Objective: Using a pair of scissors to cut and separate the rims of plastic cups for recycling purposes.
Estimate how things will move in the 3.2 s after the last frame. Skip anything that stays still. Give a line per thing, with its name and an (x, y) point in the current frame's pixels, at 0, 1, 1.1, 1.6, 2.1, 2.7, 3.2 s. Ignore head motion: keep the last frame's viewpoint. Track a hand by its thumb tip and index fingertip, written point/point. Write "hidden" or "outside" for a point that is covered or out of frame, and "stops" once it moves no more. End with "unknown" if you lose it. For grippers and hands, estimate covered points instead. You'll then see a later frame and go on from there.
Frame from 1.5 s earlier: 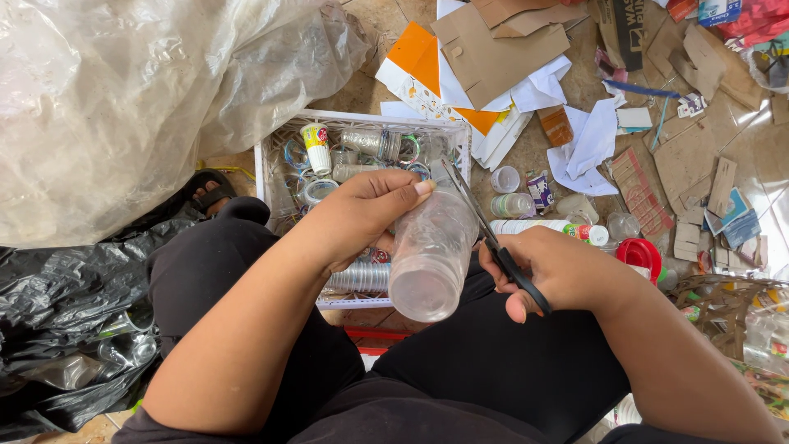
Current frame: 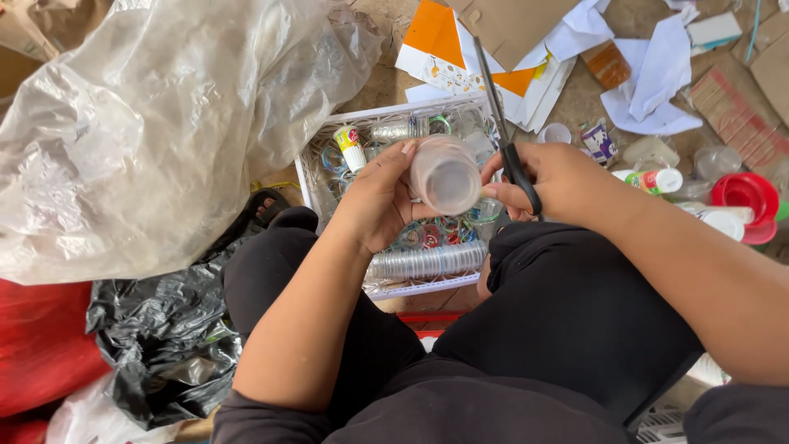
clear plastic cup: (445, 175) (408, 200) (407, 199) (410, 203) (416, 199) stops
black-handled scissors: (505, 142) (480, 170) (475, 194) stops
left hand: (408, 145)/(434, 139) (397, 151)/(410, 149) (395, 147)/(410, 152) (400, 153)/(416, 161) (401, 153)/(417, 154) (394, 147)/(422, 158) (396, 146)/(425, 152)
right hand: (494, 196)/(492, 187) (470, 232)/(483, 204) (465, 253)/(485, 219) (464, 265)/(484, 246) (460, 262)/(485, 236) (472, 258)/(497, 226) (467, 269)/(488, 234)

